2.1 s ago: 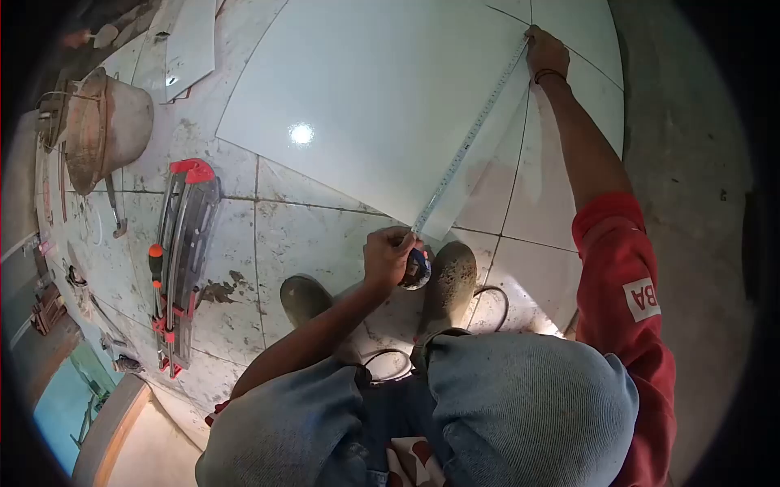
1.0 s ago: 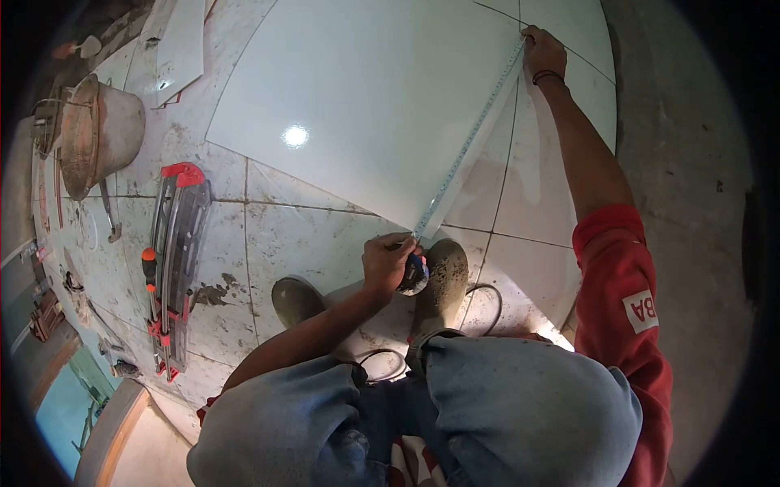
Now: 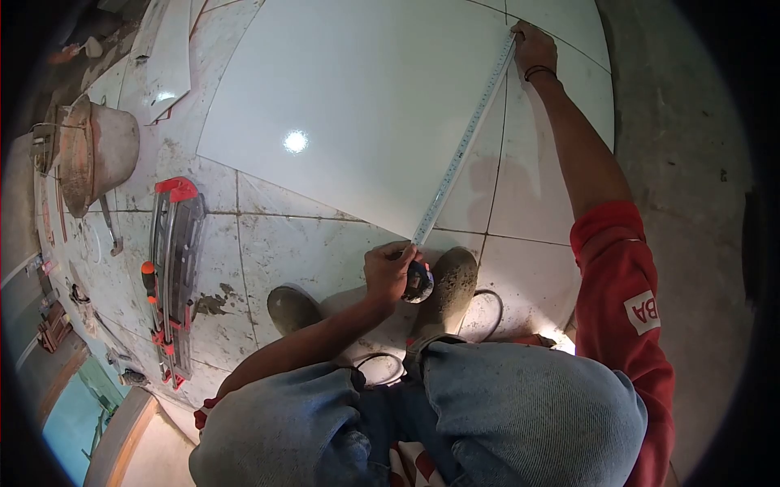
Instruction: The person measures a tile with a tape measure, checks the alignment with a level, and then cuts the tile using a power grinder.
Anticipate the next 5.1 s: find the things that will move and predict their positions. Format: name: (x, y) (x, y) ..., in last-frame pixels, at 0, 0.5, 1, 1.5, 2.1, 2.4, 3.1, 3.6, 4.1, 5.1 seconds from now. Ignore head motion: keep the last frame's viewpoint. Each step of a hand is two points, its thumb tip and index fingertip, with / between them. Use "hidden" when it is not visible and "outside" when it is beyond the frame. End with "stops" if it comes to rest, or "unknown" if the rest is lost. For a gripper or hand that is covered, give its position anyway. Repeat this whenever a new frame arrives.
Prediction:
right hand: (517, 29)/(514, 26) (517, 29)/(514, 27) (517, 30)/(515, 27) (520, 33)/(517, 31) (527, 41)/(523, 39) (531, 42)/(529, 40) (518, 34)/(516, 33) (529, 44)/(528, 41) (523, 41)/(518, 34) (527, 40)/(524, 35)

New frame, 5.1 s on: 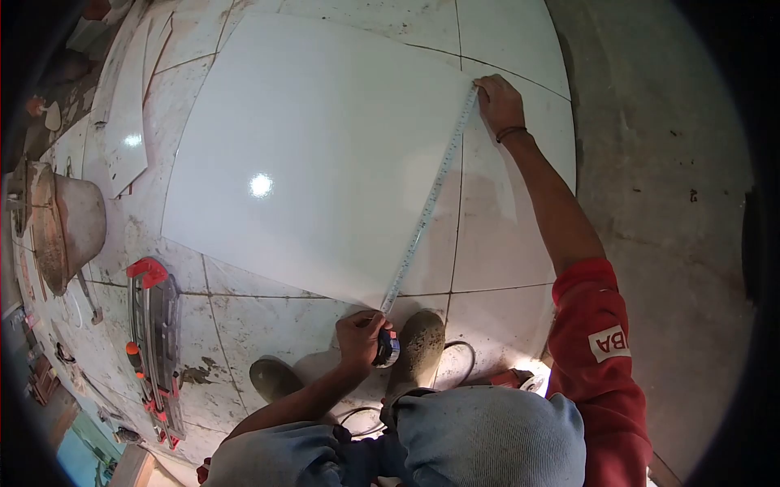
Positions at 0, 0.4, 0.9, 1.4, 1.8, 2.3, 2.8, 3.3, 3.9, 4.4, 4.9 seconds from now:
tape measure: (386, 347) (385, 348) (376, 351) (275, 337) (253, 317) (266, 312) (265, 311) stops
left hand: (382, 312)/(385, 316) (384, 318)/(387, 322) (377, 318)/(380, 323) (276, 304)/(281, 302) (247, 286)/(248, 284) (253, 285)/(258, 284) stops
right hand: (482, 86)/(478, 81) (477, 85)/(472, 80) (512, 113)/(508, 104) (462, 67)/(462, 65) (384, 34)/(381, 32) (366, 30)/(363, 26) (362, 31)/(356, 23) (365, 30)/(360, 24) (366, 30)/(359, 28) (359, 32)/(353, 29) (363, 36)/(360, 35)

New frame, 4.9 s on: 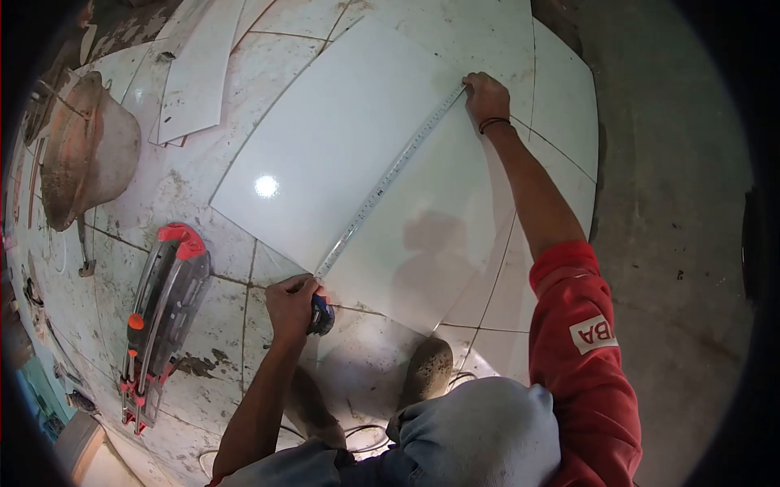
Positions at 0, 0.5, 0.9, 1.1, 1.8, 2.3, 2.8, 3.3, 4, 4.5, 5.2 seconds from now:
tape measure: (321, 314) (320, 314) (318, 318) (312, 346) (229, 371) (208, 373) stops
large white square tile: (368, 174) (368, 174) (368, 174) (368, 174) (368, 174) (367, 163) (383, 168) (406, 172) (390, 195) (400, 171) (419, 177)
left hand: (315, 283)/(321, 288) (312, 281)/(317, 284) (311, 284)/(314, 283) (327, 304)/(327, 302) (228, 346)/(211, 348) (279, 327)/(258, 314) (355, 266)/(319, 243) (333, 210)/(300, 197) (303, 142)/(282, 137) (324, 122)/(280, 109) (340, 135)/(289, 102)
right hand: (470, 88)/(468, 86) (469, 84)/(466, 82) (475, 85)/(471, 80) (472, 119)/(466, 107) (459, 163)/(476, 136) (504, 145)/(529, 133) (511, 149)/(537, 142) (535, 175)/(549, 184) (498, 275)/(495, 306) (488, 261)/(499, 272) (480, 275)/(499, 270)

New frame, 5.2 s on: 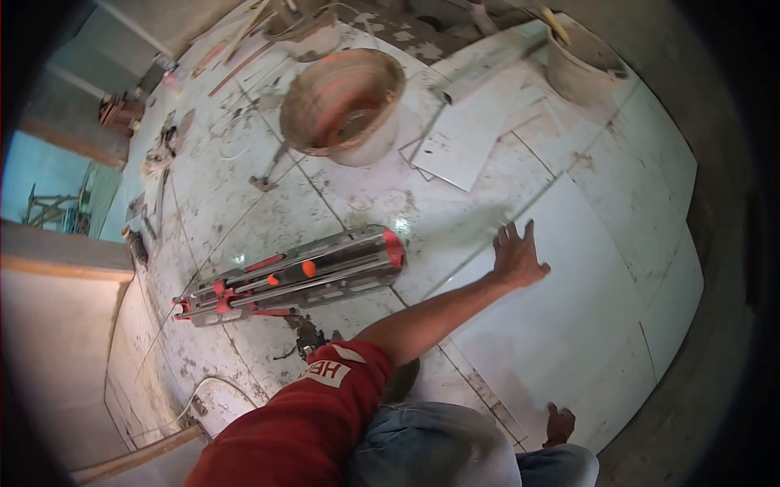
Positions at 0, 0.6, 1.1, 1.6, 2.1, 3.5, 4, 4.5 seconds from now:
large white square tile: (555, 317) (541, 295) stops
yellow spirit level: hidden outside outside outside outside (457, 251) (603, 394) (623, 353)
left hand: (544, 268)/(526, 221) (426, 268)/(417, 241) (361, 456)/(381, 431) (285, 458)/(282, 436) (227, 459)/(218, 469) unknown
right hand: (547, 406)/(558, 411) (613, 340)/(615, 333) (484, 252)/(473, 242) (356, 282)/(352, 283) (340, 272)/(337, 271) outside/(523, 401) (594, 391)/(613, 381) (569, 405)/(583, 407)

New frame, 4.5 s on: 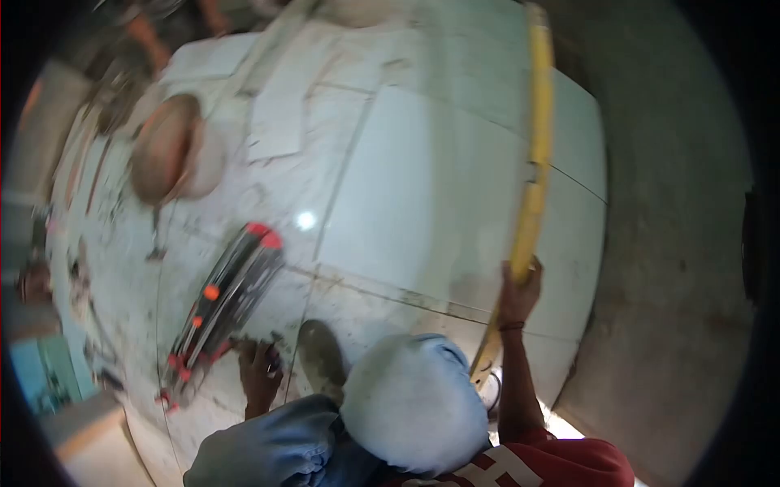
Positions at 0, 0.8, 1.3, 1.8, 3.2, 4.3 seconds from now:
yellow spirit level: (534, 189) (513, 228) (525, 243) (533, 258) (549, 264) (553, 267)
left hand: (279, 369)/(270, 347) (259, 301)/(273, 257) (496, 227)/(520, 189) (512, 282)/(532, 226) stops
right hand: (508, 262)/(527, 256) (490, 305)/(514, 298) (492, 315)/(519, 306) (483, 337)/(510, 331) (485, 342)/(510, 330) (486, 346)/(510, 332)

